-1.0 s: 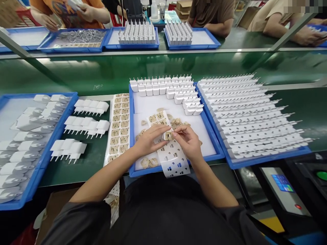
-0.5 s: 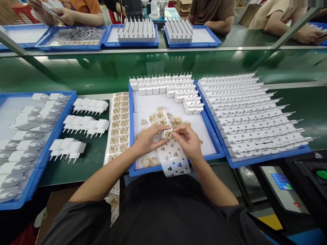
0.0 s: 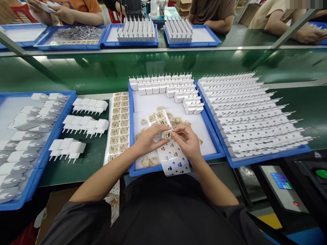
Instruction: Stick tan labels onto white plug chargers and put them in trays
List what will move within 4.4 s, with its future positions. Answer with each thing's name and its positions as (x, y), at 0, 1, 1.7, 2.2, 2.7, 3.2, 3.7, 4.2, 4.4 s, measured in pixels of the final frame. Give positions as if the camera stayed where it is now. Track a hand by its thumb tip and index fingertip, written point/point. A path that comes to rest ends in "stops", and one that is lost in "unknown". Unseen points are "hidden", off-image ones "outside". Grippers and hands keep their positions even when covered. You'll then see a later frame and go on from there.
white plug charger: (166, 135) (165, 132) (167, 136) (168, 137) (167, 134) (161, 128) (97, 143) (88, 147) (88, 147)
left hand: (169, 141)/(172, 129) (168, 140)/(168, 128) (169, 142)/(170, 136) (169, 143)/(171, 137) (169, 142)/(170, 132) (165, 133)/(164, 121) (108, 139)/(98, 124) (121, 135)/(122, 125) (160, 130)/(159, 117)
right hand: (173, 133)/(174, 132) (174, 131)/(176, 128) (171, 134)/(172, 131) (172, 134)/(172, 133) (173, 134)/(171, 134) (181, 136)/(174, 134) (169, 146)/(164, 144) (170, 146)/(165, 146) (172, 130)/(167, 127)

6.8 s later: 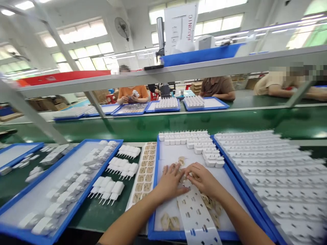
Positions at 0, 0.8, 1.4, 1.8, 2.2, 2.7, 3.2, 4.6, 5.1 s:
white plug charger: hidden hidden hidden hidden hidden (183, 164) (176, 161) (179, 168) (179, 168)
tan label: hidden hidden hidden hidden (207, 159) (201, 161) (180, 171) stops
left hand: (188, 192)/(185, 170) (175, 169)/(182, 163) (168, 168)/(176, 159) (181, 164)/(184, 157) (210, 160)/(210, 156) (187, 166)/(181, 156) (172, 162)/(176, 157) (181, 176)/(180, 162) (181, 176)/(180, 163)
right hand: (187, 176)/(186, 179) (195, 168)/(190, 167) (190, 172)/(184, 172) (197, 173)/(190, 170) (208, 164)/(206, 162) (203, 166)/(202, 166) (182, 170)/(184, 168) (185, 165)/(186, 165) (185, 165)/(185, 165)

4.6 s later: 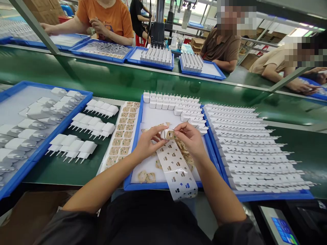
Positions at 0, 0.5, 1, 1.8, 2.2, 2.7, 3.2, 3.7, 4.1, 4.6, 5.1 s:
white plug charger: (167, 134) (166, 134) (167, 135) (166, 135) (164, 133) (165, 136) (165, 135) (164, 132) (161, 124) (95, 148) (95, 149)
tan label: (170, 135) (169, 135) (169, 135) (168, 135) (165, 135) (167, 138) (166, 136) (182, 135) hidden hidden hidden
left hand: (167, 141)/(169, 128) (167, 141)/(169, 128) (168, 141)/(169, 128) (168, 140)/(168, 130) (167, 141)/(164, 130) (165, 141)/(167, 135) (166, 142)/(165, 132) (166, 139)/(162, 128) (165, 132)/(159, 119) (99, 149)/(93, 141) (147, 140)/(147, 132)
right hand: (175, 132)/(176, 132) (175, 132)/(175, 132) (173, 132)/(174, 132) (173, 131)/(174, 131) (168, 135)/(166, 128) (170, 134)/(169, 132) (171, 133)/(168, 128) (184, 131)/(182, 130) (177, 131)/(178, 133) (171, 140)/(169, 141) (174, 134)/(170, 132)

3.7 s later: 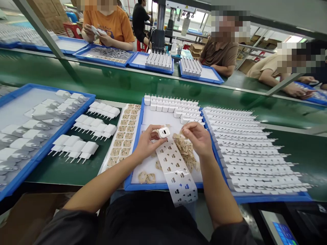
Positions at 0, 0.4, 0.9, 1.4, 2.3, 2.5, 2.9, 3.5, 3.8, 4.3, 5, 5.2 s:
white plug charger: (163, 133) (159, 126) (95, 150) stops
tan label: hidden hidden hidden hidden hidden hidden hidden hidden hidden (163, 131) (223, 105) (222, 106)
left hand: (166, 140)/(162, 129) (164, 133)/(158, 121) (99, 150)/(94, 142) (147, 141)/(147, 133) (161, 143)/(157, 131) (161, 143)/(158, 131) (161, 143)/(157, 129) (159, 141)/(157, 131) (159, 141)/(157, 131) (160, 140)/(158, 130) (197, 136)/(204, 133) (205, 136)/(209, 137)
right hand: (182, 132)/(181, 131) (176, 132)/(177, 134) (170, 141)/(169, 142) (173, 135)/(169, 134) (162, 137)/(160, 134) (162, 137)/(160, 136) (163, 137)/(159, 133) (161, 136)/(159, 133) (162, 135)/(159, 134) (167, 131)/(167, 131) (227, 109)/(227, 110) (227, 109)/(226, 109)

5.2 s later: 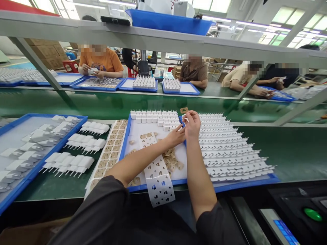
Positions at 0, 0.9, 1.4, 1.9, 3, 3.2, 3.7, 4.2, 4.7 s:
white plug charger: hidden (139, 135) (139, 138) (120, 118) (138, 139) stops
tan label: (184, 110) (143, 137) (140, 137) (145, 132) (139, 139) stops
left hand: (183, 137)/(186, 137) (140, 140)/(139, 132) (141, 143)/(140, 134) (123, 125)/(119, 115) (139, 145)/(139, 136) (139, 145)/(139, 136) (139, 145)/(140, 136) (140, 145)/(139, 137) (138, 143)/(136, 137)
right hand: (187, 112)/(188, 112) (144, 134)/(146, 134) (143, 133)/(145, 133) (147, 129)/(149, 128) (141, 136)/(143, 135) (141, 136)/(143, 135) (141, 136)/(143, 135) stops

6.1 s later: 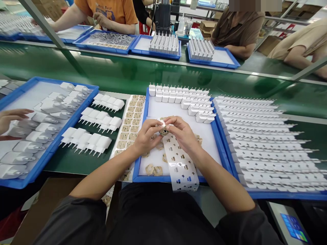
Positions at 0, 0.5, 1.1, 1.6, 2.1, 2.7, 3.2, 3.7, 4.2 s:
white plug charger: (163, 127) (163, 128) (160, 124) (97, 100) (59, 157) (54, 163) stops
white label backing strip: (179, 158) (179, 158) (179, 158) (177, 164) (179, 167) (178, 159) (180, 158) (179, 158) (177, 157)
left hand: (162, 132)/(164, 129) (163, 134)/(162, 127) (164, 131)/(159, 121) (113, 110)/(99, 95) (64, 155)/(56, 148) (159, 132)/(160, 128) (169, 123)/(169, 116) stops
right hand: (167, 126)/(167, 125) (168, 125)/(166, 123) (189, 126)/(189, 126) (174, 131)/(172, 129) (170, 136)/(166, 135) (178, 119)/(174, 115) (175, 120)/(173, 116) (175, 118)/(172, 117) (176, 116)/(173, 114)

